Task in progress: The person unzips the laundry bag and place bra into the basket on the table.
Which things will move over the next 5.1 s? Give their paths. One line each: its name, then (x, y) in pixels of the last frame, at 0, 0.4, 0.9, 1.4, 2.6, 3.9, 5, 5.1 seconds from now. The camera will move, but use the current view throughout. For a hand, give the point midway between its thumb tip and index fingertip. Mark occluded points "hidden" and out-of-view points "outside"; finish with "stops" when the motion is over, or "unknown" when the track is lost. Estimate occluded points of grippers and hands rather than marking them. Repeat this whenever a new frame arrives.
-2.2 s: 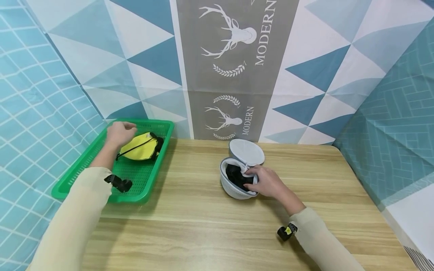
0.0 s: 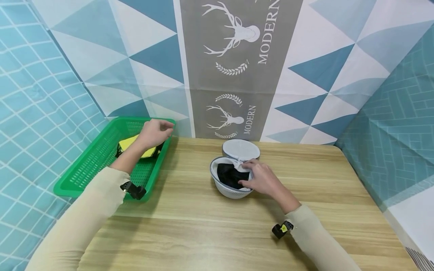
left hand: (169, 128) (179, 132) (187, 138) (198, 144) (216, 161) (220, 173) (223, 170) (223, 169)

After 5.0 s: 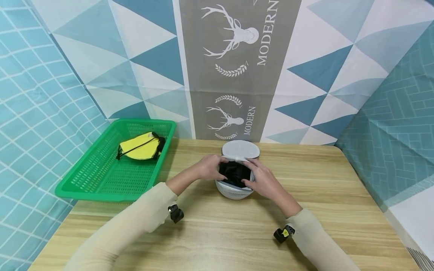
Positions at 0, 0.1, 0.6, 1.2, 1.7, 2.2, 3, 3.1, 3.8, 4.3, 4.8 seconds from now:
left hand: (224, 171) (224, 170) (227, 171) (227, 173) (227, 174) (226, 176) (227, 177) (227, 177) (224, 169) (218, 163) (213, 163)

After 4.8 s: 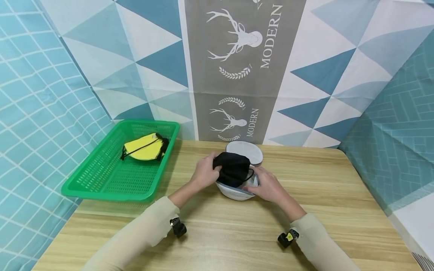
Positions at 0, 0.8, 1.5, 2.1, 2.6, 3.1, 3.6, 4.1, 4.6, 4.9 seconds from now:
black bra: (232, 169) (221, 163) (214, 160) (211, 160) (207, 158) (204, 155) (200, 155) (196, 154) (190, 153) (186, 154)
left hand: (216, 164) (205, 158) (198, 155) (195, 154) (190, 152) (187, 149) (184, 149) (181, 149) (174, 149) (170, 150)

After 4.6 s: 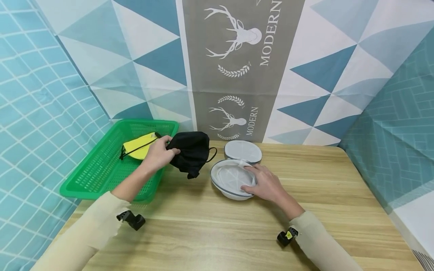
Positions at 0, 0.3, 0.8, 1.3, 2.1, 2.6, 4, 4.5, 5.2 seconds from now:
black bra: (189, 152) (185, 154) (178, 151) (171, 145) (161, 141) (156, 138) (145, 137) stops
left hand: (173, 148) (169, 149) (162, 147) (155, 143) (140, 136) (134, 134) (125, 137) stops

